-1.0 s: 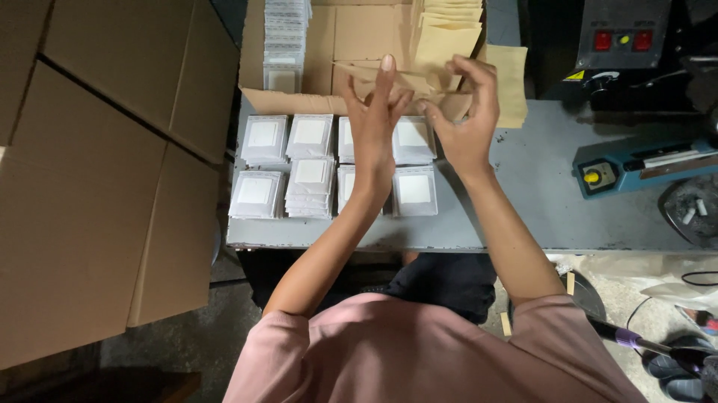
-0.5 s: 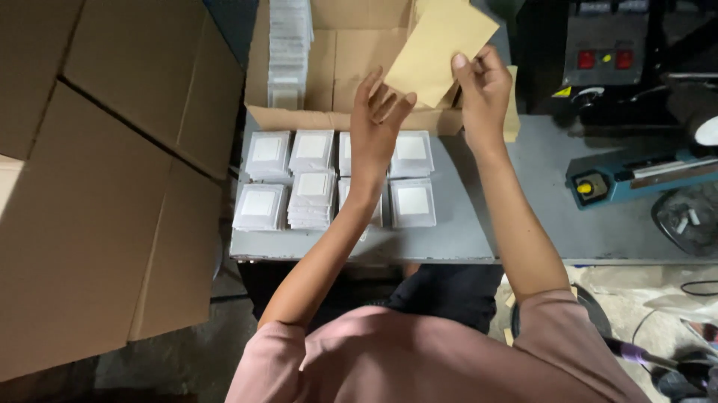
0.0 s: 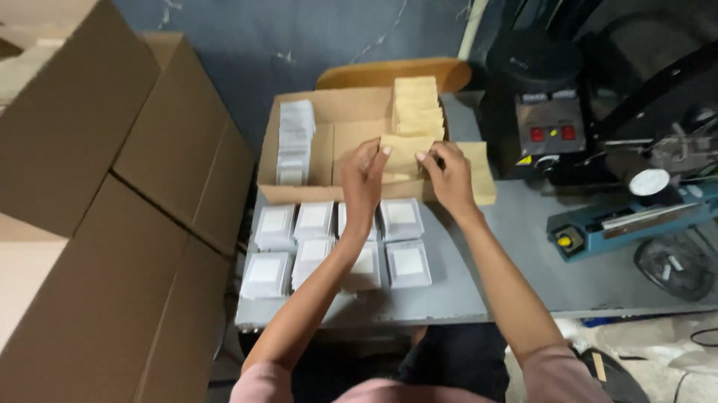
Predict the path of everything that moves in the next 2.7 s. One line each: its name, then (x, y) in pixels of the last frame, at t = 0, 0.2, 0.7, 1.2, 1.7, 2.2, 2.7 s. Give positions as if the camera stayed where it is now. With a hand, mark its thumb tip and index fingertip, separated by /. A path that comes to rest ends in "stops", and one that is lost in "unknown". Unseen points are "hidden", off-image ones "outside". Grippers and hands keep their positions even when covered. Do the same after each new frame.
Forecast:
left hand: (387, 149)/(385, 140) (392, 147)/(395, 145) (403, 156)/(404, 153) (391, 157)/(395, 150) (393, 148)/(397, 144) (394, 148)/(397, 143) (396, 147)/(389, 144)
right hand: (418, 154)/(426, 156) (423, 151)/(428, 152) (435, 147)/(435, 145) (431, 147)/(432, 142) (435, 149)/(440, 142) (438, 149)/(442, 138) (477, 168)/(474, 160)

